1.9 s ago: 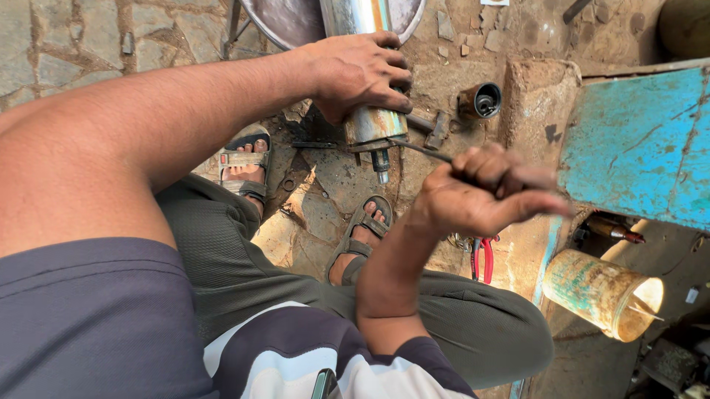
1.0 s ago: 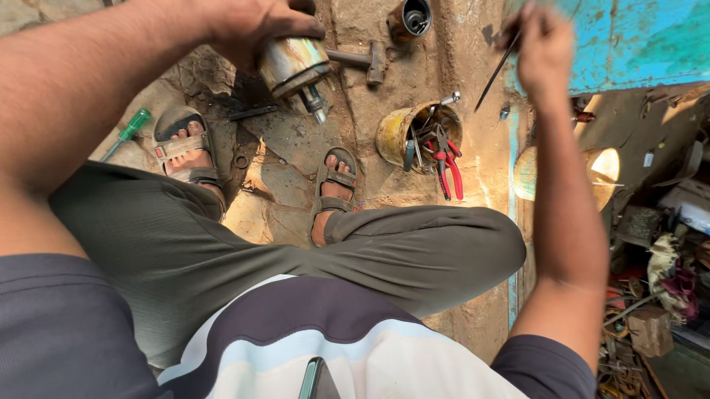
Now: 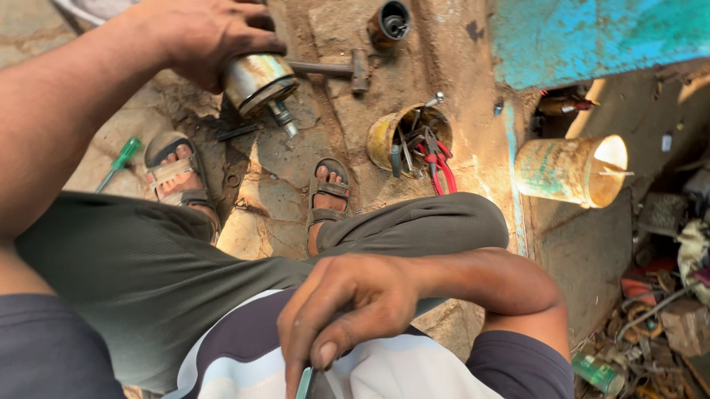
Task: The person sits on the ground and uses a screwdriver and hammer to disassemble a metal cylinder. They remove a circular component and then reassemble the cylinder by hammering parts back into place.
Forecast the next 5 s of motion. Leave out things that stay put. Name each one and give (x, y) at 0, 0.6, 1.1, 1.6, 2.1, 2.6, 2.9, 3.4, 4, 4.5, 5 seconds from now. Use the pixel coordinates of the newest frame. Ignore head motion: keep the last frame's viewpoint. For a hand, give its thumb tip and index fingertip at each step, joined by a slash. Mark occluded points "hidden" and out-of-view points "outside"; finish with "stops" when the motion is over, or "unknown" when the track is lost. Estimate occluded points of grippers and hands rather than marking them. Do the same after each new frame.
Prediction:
long shiny metal cylinder: (251, 73) (220, 74) outside outside outside outside outside outside outside outside outside
smartphone: (312, 385) (295, 353) (620, 187) (582, 213) (540, 241) (494, 272) (440, 283) (465, 136) (538, 150) (542, 153) (597, 149)
left hand: (221, 89)/(286, 52) (208, 99)/(264, 57) (196, 86)/(267, 49) (227, 79)/(291, 44) (220, 80)/(291, 41) (217, 80)/(287, 45) (218, 81)/(287, 45) (218, 80)/(279, 48) (227, 82)/(281, 39) (226, 78)/(280, 32) (223, 74)/(284, 24)
right hand: (318, 373)/(301, 385) (367, 336)/(343, 336) (577, 242)/(566, 233) unknown

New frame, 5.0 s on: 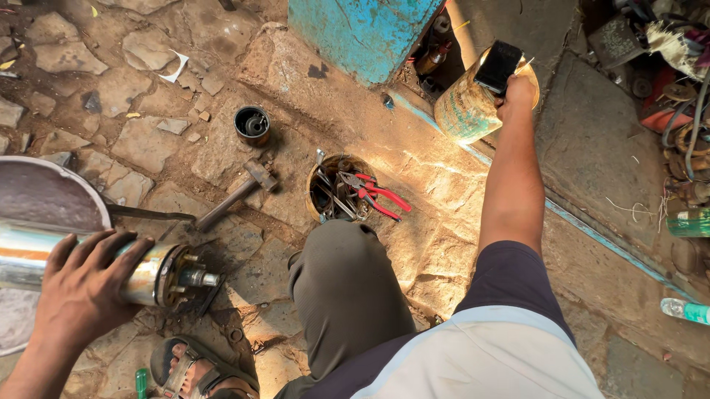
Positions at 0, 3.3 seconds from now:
hammer: (236, 196) (211, 209)
right hand: (513, 61)/(509, 63) (188, 207)/(203, 185)

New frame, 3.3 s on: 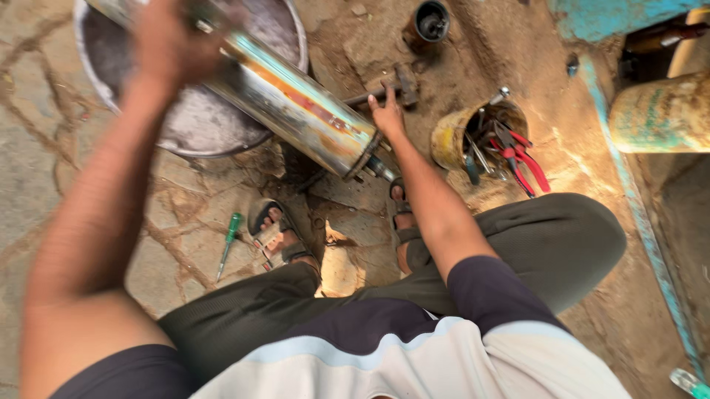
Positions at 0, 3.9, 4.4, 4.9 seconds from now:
long shiny metal cylinder: hidden (221, 69) (231, 82) (255, 104)
hammer: (379, 95) (355, 206) stops
round black flanged end cap: (364, 157) (363, 164) (362, 167) (361, 173)
right hand: (365, 84)/(384, 67) (422, 131)/(367, 126) (419, 140)/(365, 134) (418, 135)/(401, 131)

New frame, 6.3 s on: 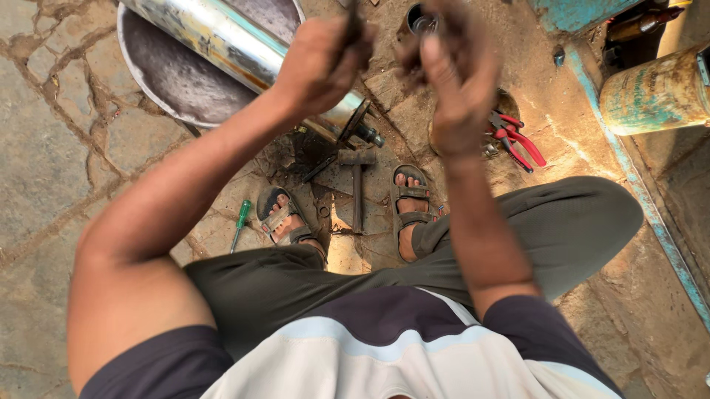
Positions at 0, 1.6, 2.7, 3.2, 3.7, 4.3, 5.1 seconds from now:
long shiny metal cylinder: (227, 39) (227, 39) (227, 39) (227, 39) (227, 39) (227, 41) (240, 52)
hammer: (357, 186) hidden hidden hidden outside (374, 174) (353, 172)
dark steel chisel: (351, 24) (324, 67) (326, 67) (327, 67) (313, 45) (298, 32) (298, 45)
round black flanged end cap: (355, 123) (355, 123) (355, 123) (355, 123) (355, 123) (355, 123) (388, 144)
left hand: (374, 40)/(367, 47) (345, 64)/(344, 95) (347, 62)/(348, 92) (347, 64)/(345, 92) (331, 42)/(334, 77) (308, 33)/(304, 57) (305, 37)/(301, 41)

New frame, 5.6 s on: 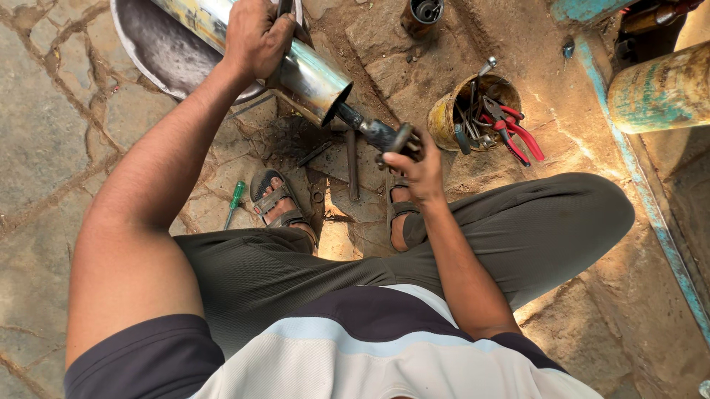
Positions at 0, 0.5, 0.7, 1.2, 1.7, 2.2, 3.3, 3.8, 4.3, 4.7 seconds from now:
long shiny metal cylinder: (222, 22) (205, 3) outside outside outside outside outside outside outside (230, 19)
dark steel chisel: (282, 22) (280, 14) (279, 18) (281, 11) (284, 9) (283, 5) outside (283, 5) (281, 16) (284, 40)
round black flanged end cap: (393, 142) (453, 145) (448, 151) (425, 132) (490, 16) outside outside outside stops
left hand: (287, 13)/(296, 38) (288, 13)/(287, 38) (289, 12)/(287, 41) (285, 12)/(288, 40) (290, 16)/(286, 37) (289, 17)/(294, 20) (303, 1)/(303, 8) (294, 14)/(303, 11) (288, 25)/(285, 36) (295, 19)/(303, 50)
right hand: (390, 156)/(404, 127) (499, 157)/(424, 115) (497, 167)/(420, 119) (411, 171)/(450, 99) (467, 59)/outside outside outside outside (479, 17)/outside (374, 141)/(374, 134)

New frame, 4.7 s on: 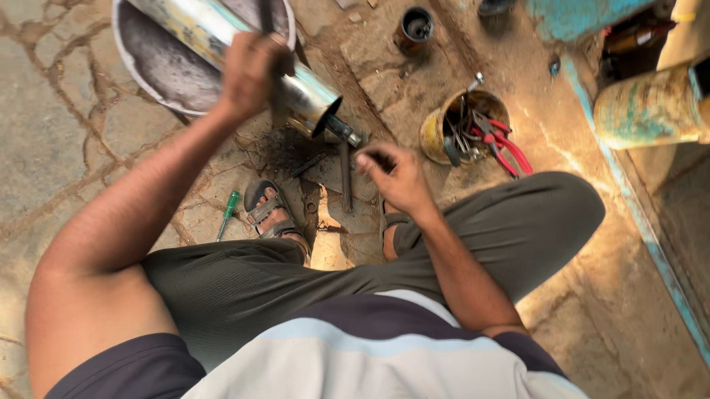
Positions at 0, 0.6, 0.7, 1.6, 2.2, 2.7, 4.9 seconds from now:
long shiny metal cylinder: (216, 35) (207, 32) (208, 33) (235, 52) (232, 46) (239, 50) (199, 21)
dark steel chisel: (272, 55) (443, 125) (452, 122) hidden hidden hidden hidden
left hand: (282, 36)/(290, 65) (291, 78)/(280, 44) (280, 104)/(279, 46) (264, 101)/(290, 44) (262, 103)/(291, 46) (268, 103)/(294, 45) outside
right hand: (359, 152)/(360, 145) (442, 113)/(438, 119) (462, 107)/(455, 111) (361, 124)/(359, 149) (362, 129)/(357, 150) (391, 92)/(362, 83) (264, 119)/(289, 77)

